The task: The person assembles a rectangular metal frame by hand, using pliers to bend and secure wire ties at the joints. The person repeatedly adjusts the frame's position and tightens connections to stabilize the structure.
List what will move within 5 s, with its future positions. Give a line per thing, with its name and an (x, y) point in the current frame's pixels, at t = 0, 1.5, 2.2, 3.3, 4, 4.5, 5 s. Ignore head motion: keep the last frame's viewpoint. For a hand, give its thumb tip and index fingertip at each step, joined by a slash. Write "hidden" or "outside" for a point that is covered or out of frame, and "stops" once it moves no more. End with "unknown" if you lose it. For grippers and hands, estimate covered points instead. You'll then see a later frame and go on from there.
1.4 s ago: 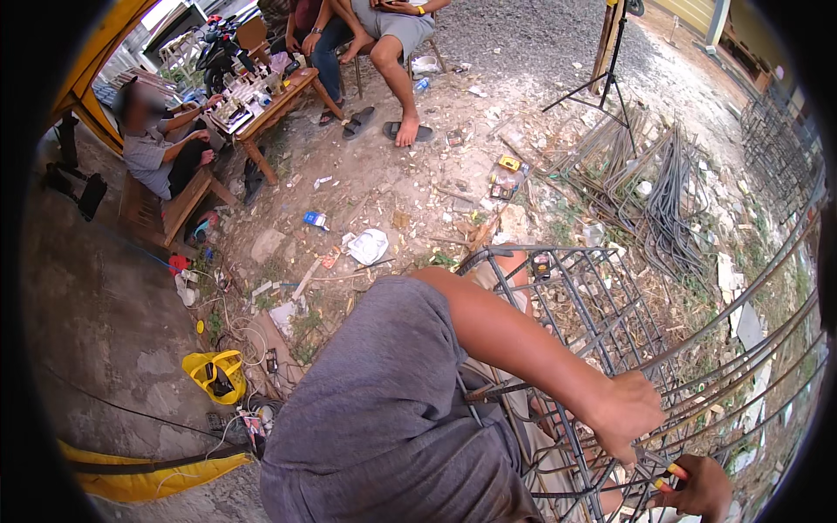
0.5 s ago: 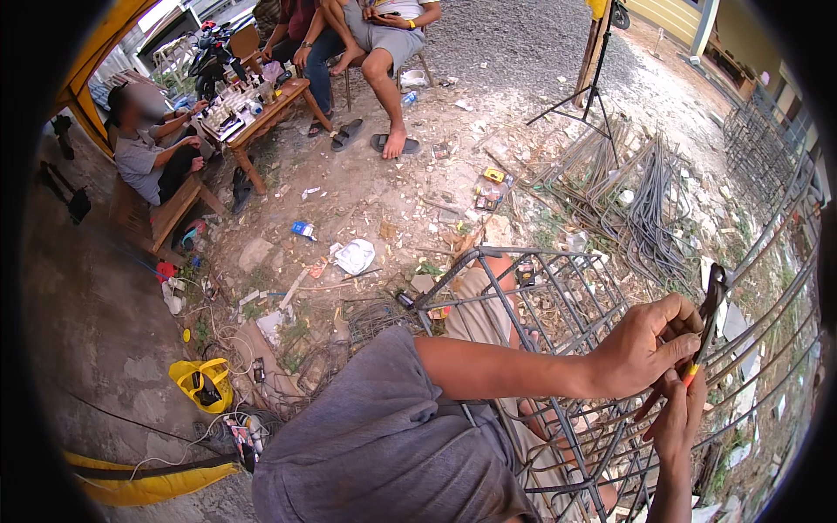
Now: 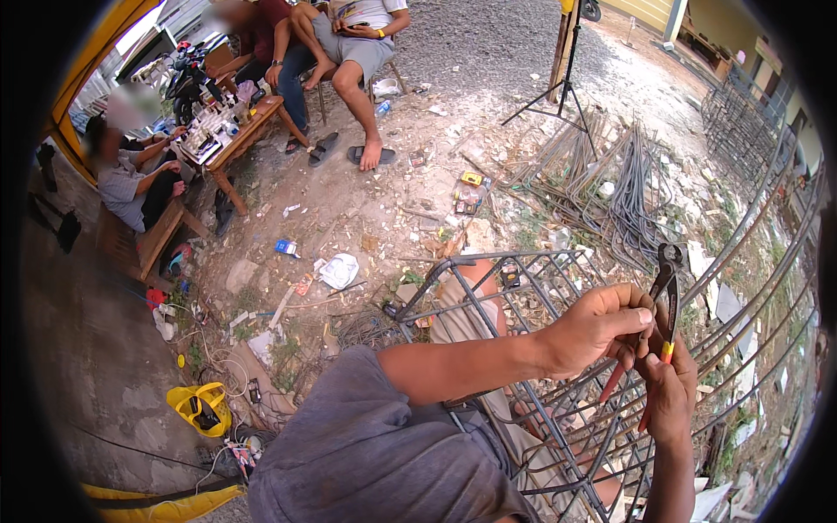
pliers with red and yellow handles: (658, 327) (646, 475) (627, 487) (609, 483) (605, 484) (600, 482) (612, 479)
rectangular rebar cage: (556, 379) (614, 417) (609, 427) (610, 413) (605, 430) (600, 422) (601, 424)
left hand: (646, 308)/(653, 311) (627, 429)/(648, 408) (628, 432)/(640, 423) (607, 441)/(626, 427) (603, 431)/(630, 420) (602, 423)/(625, 416) (594, 428)/(623, 413)
right hand: (653, 356)/(653, 311) (641, 490)/(646, 486) (624, 504)/(631, 495) (611, 500)/(619, 489) (618, 497)/(620, 479) (618, 492)/(614, 462) (611, 495)/(625, 479)

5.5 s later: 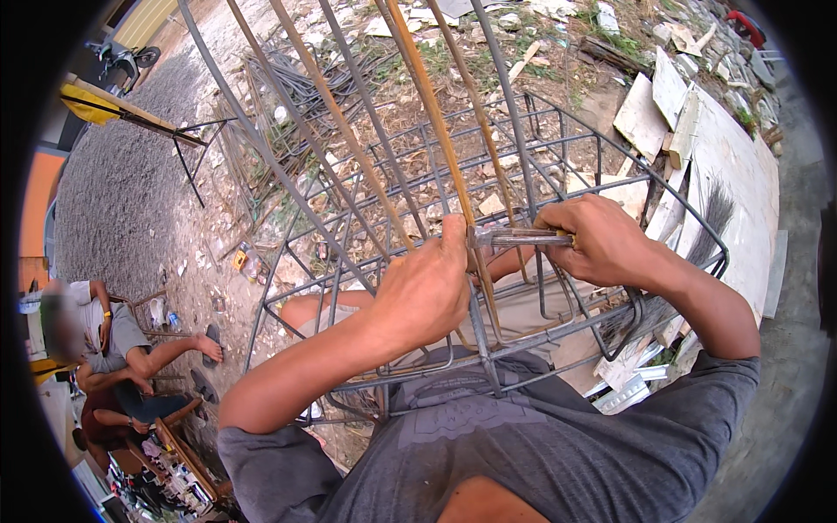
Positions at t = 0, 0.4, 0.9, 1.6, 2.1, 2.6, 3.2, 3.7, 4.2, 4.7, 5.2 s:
pliers with red and yellow handles: (539, 238) (525, 218) (529, 233) (482, 240) (513, 262) (504, 312) (484, 249) (615, 109) (586, 235) (568, 233) (586, 224)
short piece of tie wire: hidden hidden hidden hidden hidden hidden hidden (506, 249) (568, 230) (533, 231) (563, 213)
left hand: (457, 280)/(444, 225) (483, 268)/(449, 238) (473, 276)/(453, 246) (476, 273)/(466, 269) (488, 273)/(472, 238) (479, 280)/(460, 208) (485, 283)/(482, 208) (492, 274)/(497, 254) (495, 265)/(509, 253) (506, 266)/(514, 253) (505, 261)/(516, 246)
right hand: (556, 250)/(553, 240) (538, 246)/(538, 242) (546, 256)/(542, 248) (508, 276)/(517, 271) (527, 291)/(526, 281) (537, 319)/(531, 298) (491, 290)/(488, 283) (639, 135)/(640, 123) (611, 231)/(590, 204) (575, 235)/(556, 205) (574, 241)/(561, 198)

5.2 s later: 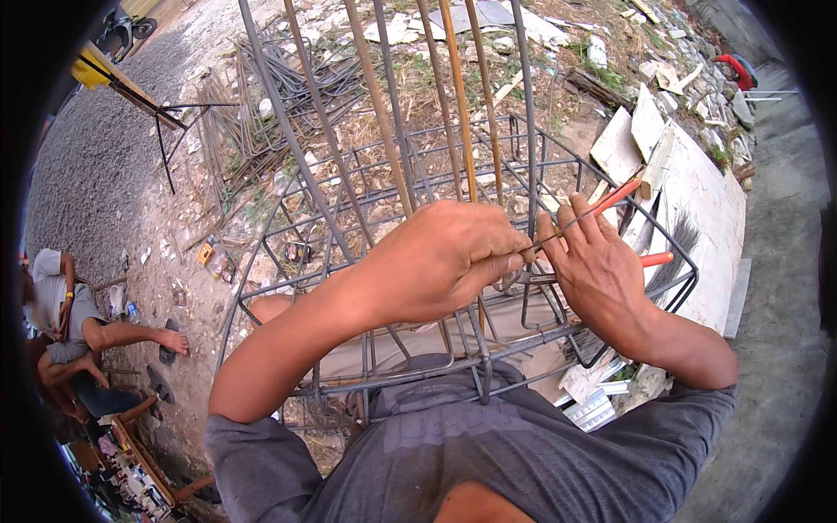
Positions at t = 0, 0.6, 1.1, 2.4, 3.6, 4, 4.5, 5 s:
pliers with red and yellow handles: (575, 241) (578, 246) (547, 272) (551, 285) (550, 274) (552, 276) (551, 268) (536, 244)
rectangular rebar cage: (458, 261) (458, 261) (458, 261) (441, 268) (456, 263) stops
left hand: (514, 266)/(523, 254) (519, 271)/(528, 259) (500, 224)/(492, 179) (492, 244)/(470, 172) (484, 197)/(440, 147) (485, 204)/(442, 160) (488, 206)/(443, 162) (476, 204)/(439, 160)
right hand: (562, 255)/(554, 215) (554, 260)/(547, 217) (572, 274)/(572, 260) (596, 286)/(588, 261) (604, 293)/(597, 258) (587, 282)/(600, 258) (593, 267)/(589, 236) (572, 219)/(558, 188)

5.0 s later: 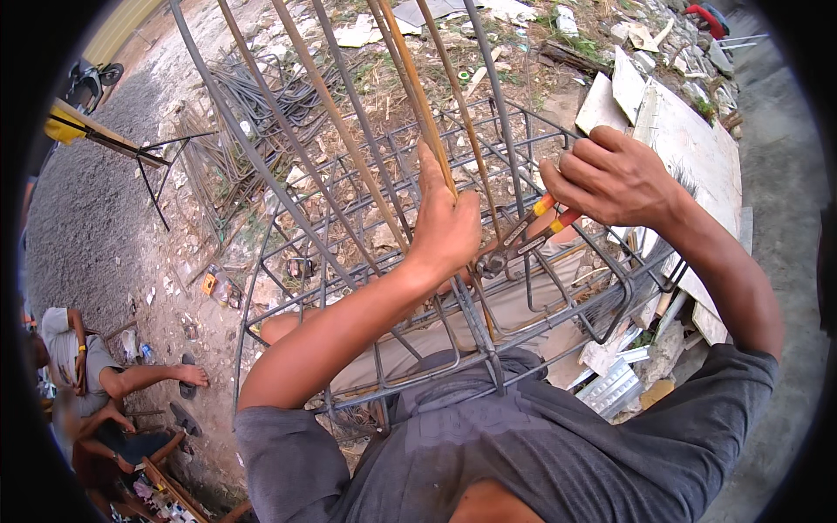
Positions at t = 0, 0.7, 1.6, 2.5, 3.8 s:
pliers with red and yellow handles: (534, 228) (559, 248) (552, 239) (561, 263) (555, 259)
rectangular rebar cage: (458, 255) (445, 254) (449, 254) (449, 253) (435, 266)
left hand: (467, 195)/(423, 156) (477, 196)/(425, 155) (480, 199)/(429, 157) (494, 194)/(428, 158) (456, 383)/(436, 366)
right hand: (567, 196)/(547, 167) (598, 237)/(591, 206) (587, 239)/(598, 222) (588, 273)/(617, 263) (620, 275)/(588, 234)

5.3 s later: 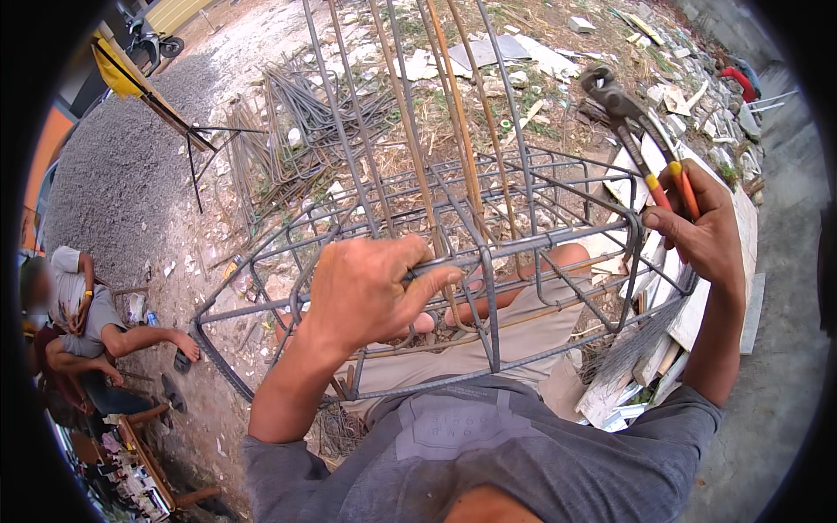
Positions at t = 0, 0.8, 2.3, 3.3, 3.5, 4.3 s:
pliers with red and yellow handles: (650, 154) (612, 82) outside (419, 131) (462, 95) (363, 159)
rectangular rebar cage: (451, 261) (416, 124) (407, 98) (396, 98) stops
left hand: (452, 274)/(411, 272) (382, 58)/(360, 62) (398, 56)/(374, 19) (370, 170)/(378, 164) (376, 172)/(386, 164) (340, 172)/(357, 162)
right hand: (644, 217)/(659, 187) (599, 105)/(605, 107) (520, 13)/(522, 4) (434, 138)/(434, 134) (455, 99)/(446, 75) (372, 163)/(363, 148)

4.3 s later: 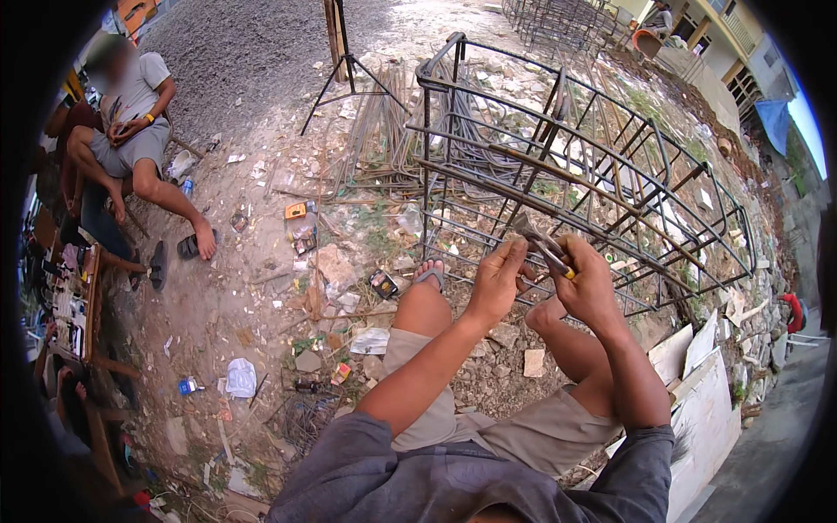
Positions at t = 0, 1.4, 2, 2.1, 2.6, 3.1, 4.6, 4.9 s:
pliers with red and yellow handles: (552, 255) (527, 121) (594, 308) (601, 325) hidden hidden hidden hidden
bent rusty rebar rod: hidden (324, 298) (258, 217) (304, 182) (440, 266) (479, 293) (568, 281) (481, 322)
left hand: (523, 247)/(534, 245) (328, 304)/(340, 305) (266, 224)/(287, 218) (312, 214)/(330, 212) (450, 255)/(464, 255) (473, 333)/(473, 328) (278, 435)/(253, 417) (218, 432)/(200, 417)
right hand: (556, 263)/(559, 247) (517, 130)/(521, 117) (602, 324)/(604, 317) (597, 341)/(603, 340) (592, 337)/(587, 341) (486, 208)/(468, 231) (542, 308)/(506, 291) (421, 359)/(391, 359)

